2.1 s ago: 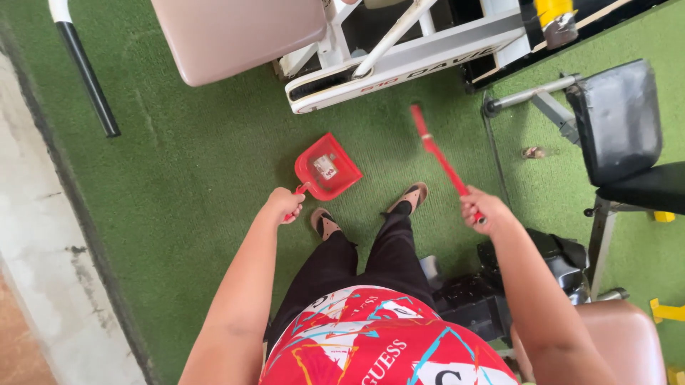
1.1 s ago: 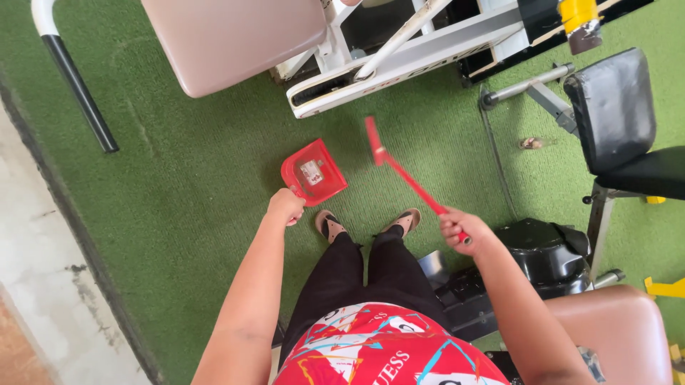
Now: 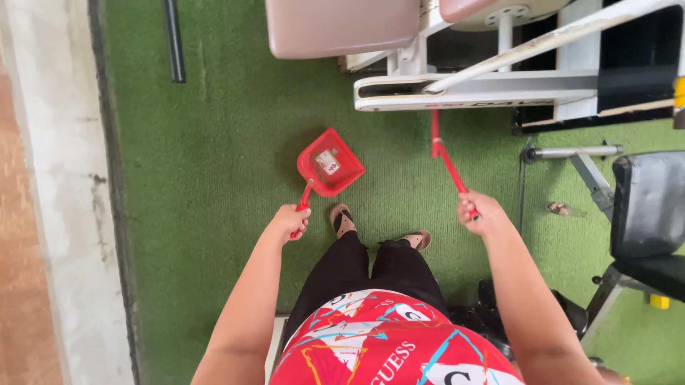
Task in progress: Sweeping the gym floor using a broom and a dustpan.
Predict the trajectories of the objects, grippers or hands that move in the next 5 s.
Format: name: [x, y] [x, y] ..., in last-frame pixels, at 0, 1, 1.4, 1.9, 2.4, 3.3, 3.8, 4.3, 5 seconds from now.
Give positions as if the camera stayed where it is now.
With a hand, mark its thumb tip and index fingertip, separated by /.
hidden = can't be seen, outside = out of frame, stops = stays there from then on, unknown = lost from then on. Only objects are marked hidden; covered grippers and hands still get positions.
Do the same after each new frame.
red long-handled dustpan: [325, 170] [305, 180] [316, 181] [369, 180] [449, 193] [499, 225] [511, 230] [493, 222] [479, 225]
red broom with black bristles: [446, 161] [407, 158] [363, 183] [423, 208] [527, 243] [577, 299] [510, 268] [551, 311] [472, 260]
left hand: [309, 211]/[305, 215] [290, 215]/[287, 221] [299, 220]/[297, 224] [330, 221]/[326, 219] [415, 219]/[413, 220] [462, 234]/[459, 234] [480, 232]/[478, 233] [459, 219]/[455, 218] [454, 212]/[455, 210]
right hand: [462, 194]/[460, 192] [429, 198]/[427, 190] [370, 232]/[376, 211] [460, 271]/[452, 253] [509, 267]/[513, 268] [551, 327]/[552, 318] [478, 305]/[483, 293] [520, 327]/[521, 321] [432, 285]/[437, 282]

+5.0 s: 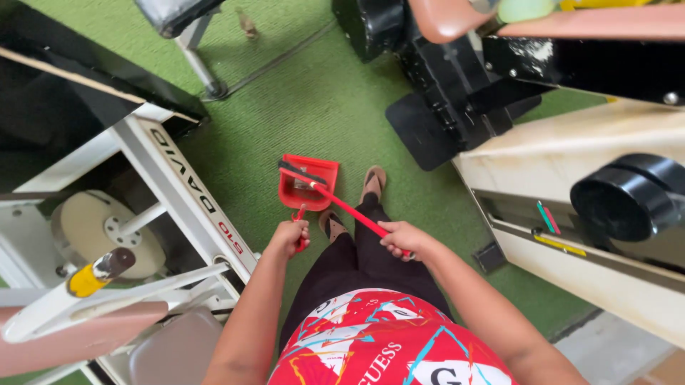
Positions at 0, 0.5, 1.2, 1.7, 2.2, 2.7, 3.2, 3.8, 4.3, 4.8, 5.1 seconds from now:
red long-handled dustpan: [305, 191] [334, 182] [370, 225] [426, 287] [415, 306] [410, 309] [413, 311] [418, 314] [423, 319] [470, 342] [503, 361]
red broom with black bristles: [340, 203] [404, 169] [401, 262] [459, 315] [491, 315] [435, 357] [476, 326] [461, 356] [430, 341] [459, 376] outside
left hand: [308, 223]/[305, 227] [323, 224]/[319, 228] [352, 261]/[349, 263] [396, 316]/[393, 317] [392, 333]/[389, 335] [395, 329]/[391, 333] [397, 329]/[392, 335] [397, 328]/[393, 332] [396, 331]/[393, 334] [436, 350]/[431, 348] [468, 362]/[465, 359]
right hand: [383, 244]/[379, 221] [410, 221]/[416, 200] [418, 331]/[423, 299] [459, 378]/[464, 354] [470, 353]/[479, 338] outside [445, 359]/[456, 346] outside outside/[407, 367] outside outside

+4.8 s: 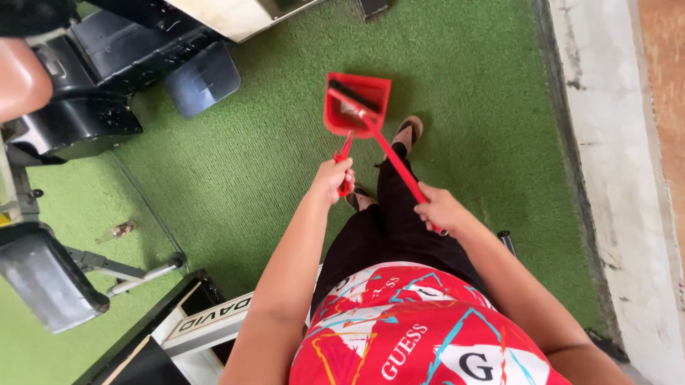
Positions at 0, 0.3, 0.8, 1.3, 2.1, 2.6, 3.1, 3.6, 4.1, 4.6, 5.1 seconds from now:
red long-handled dustpan: [352, 115] [394, 68] [417, 48] [421, 45] [432, 32] outside outside outside outside outside outside
red broom with black bristles: [382, 143] [455, 55] [502, 2] [494, 28] [479, 28] outside outside outside outside outside outside
left hand: [351, 161]/[347, 167] [381, 120]/[377, 123] [402, 95]/[399, 101] [403, 88]/[400, 93] [421, 71]/[419, 74] outside/[463, 2] outside outside outside outside outside
right hand: [417, 212]/[419, 182] [490, 117]/[494, 96] [491, 73]/[504, 53] [534, 105]/[532, 79] [505, 106]/[504, 82] [561, 28]/[568, 11] outside outside outside outside outside

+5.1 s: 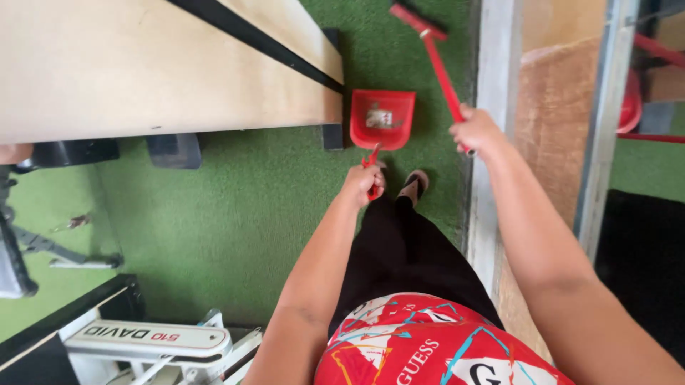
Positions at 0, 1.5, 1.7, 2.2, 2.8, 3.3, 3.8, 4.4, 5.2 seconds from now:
red long-handled dustpan: [380, 126] [361, 38] [364, 10] outside outside outside outside outside outside
red broom with black bristles: [438, 65] [393, 34] outside outside outside outside outside outside outside
left hand: [380, 171]/[377, 173] [369, 84]/[367, 86] [372, 67]/[369, 70] [382, 25]/[381, 27] outside outside outside outside outside
right hand: [454, 131]/[463, 106] [437, 89]/[432, 69] [453, 12]/outside outside outside outside outside outside outside

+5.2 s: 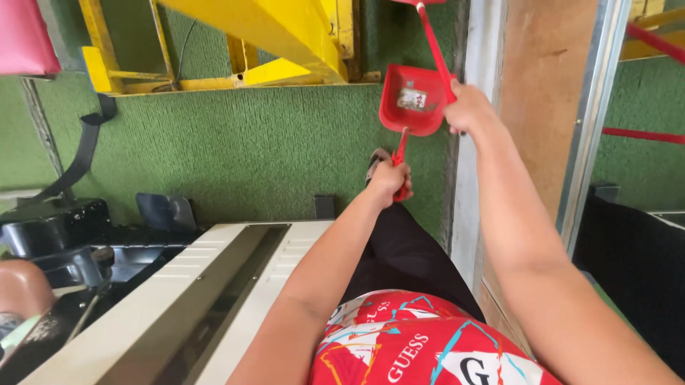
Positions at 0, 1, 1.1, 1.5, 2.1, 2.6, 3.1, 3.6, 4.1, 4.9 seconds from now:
red long-handled dustpan: [412, 107] [422, 92] [424, 90] [427, 86] [425, 83] [415, 90] [416, 105] [405, 128] [408, 138] [373, 151]
red broom with black bristles: [432, 41] [464, 15] [461, 0] [460, 92] [448, 22] [445, 129] [430, 113] [447, 159] [443, 171] [407, 187]
left hand: [407, 169]/[407, 173] [437, 134]/[436, 141] [438, 133]/[438, 140] [438, 138]/[436, 143] [429, 139]/[428, 142] [410, 144]/[407, 146] [391, 156]/[389, 153] [363, 164]/[364, 159] [376, 166]/[374, 164] [342, 162]/[338, 163]
right hand: [449, 111]/[451, 86] [486, 102]/[479, 73] [476, 76]/[472, 47] [488, 175]/[482, 143] [455, 92]/[455, 79] [449, 207]/[461, 181] [408, 187]/[422, 163] [407, 227]/[426, 212] [405, 219]/[424, 206] [381, 212]/[401, 203]

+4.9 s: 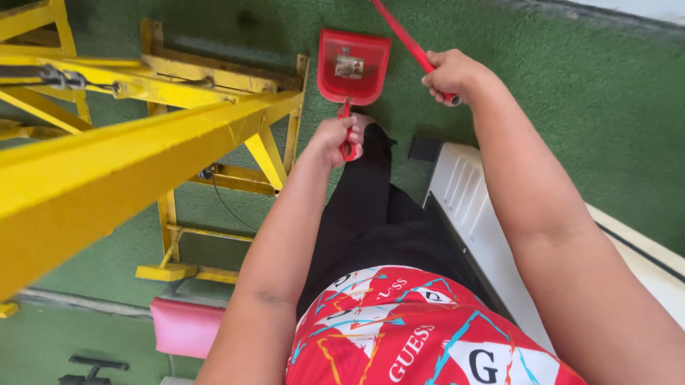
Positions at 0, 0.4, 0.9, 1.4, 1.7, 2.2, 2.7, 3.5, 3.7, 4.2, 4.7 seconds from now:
red long-handled dustpan: [350, 75] [351, 97] [344, 121] [343, 139] [343, 143] [342, 149] [338, 165] [313, 208] [307, 212] [302, 250] [291, 249]
red broom with black bristles: [405, 37] [403, 64] [388, 146] [444, 79] [397, 139] [431, 118] [364, 198] [338, 245] [340, 249] [348, 199] [314, 224]
left hand: [355, 116]/[353, 121] [354, 134]/[352, 143] [358, 150]/[356, 156] [340, 178]/[339, 186] [344, 180]/[342, 188] [343, 187]/[341, 195] [336, 199]/[333, 207] [314, 252]/[311, 254] [313, 264]/[310, 265] [300, 284]/[297, 290] [307, 289]/[305, 294]
right hand: [426, 82]/[425, 51] [419, 108]/[422, 78] [424, 211]/[423, 177] [454, 137]/[460, 112] [412, 215]/[419, 186] [435, 188]/[446, 160] [378, 270]/[382, 235] [356, 310]/[365, 278] [372, 311]/[376, 280] [374, 238]/[375, 219] [342, 282]/[342, 258]

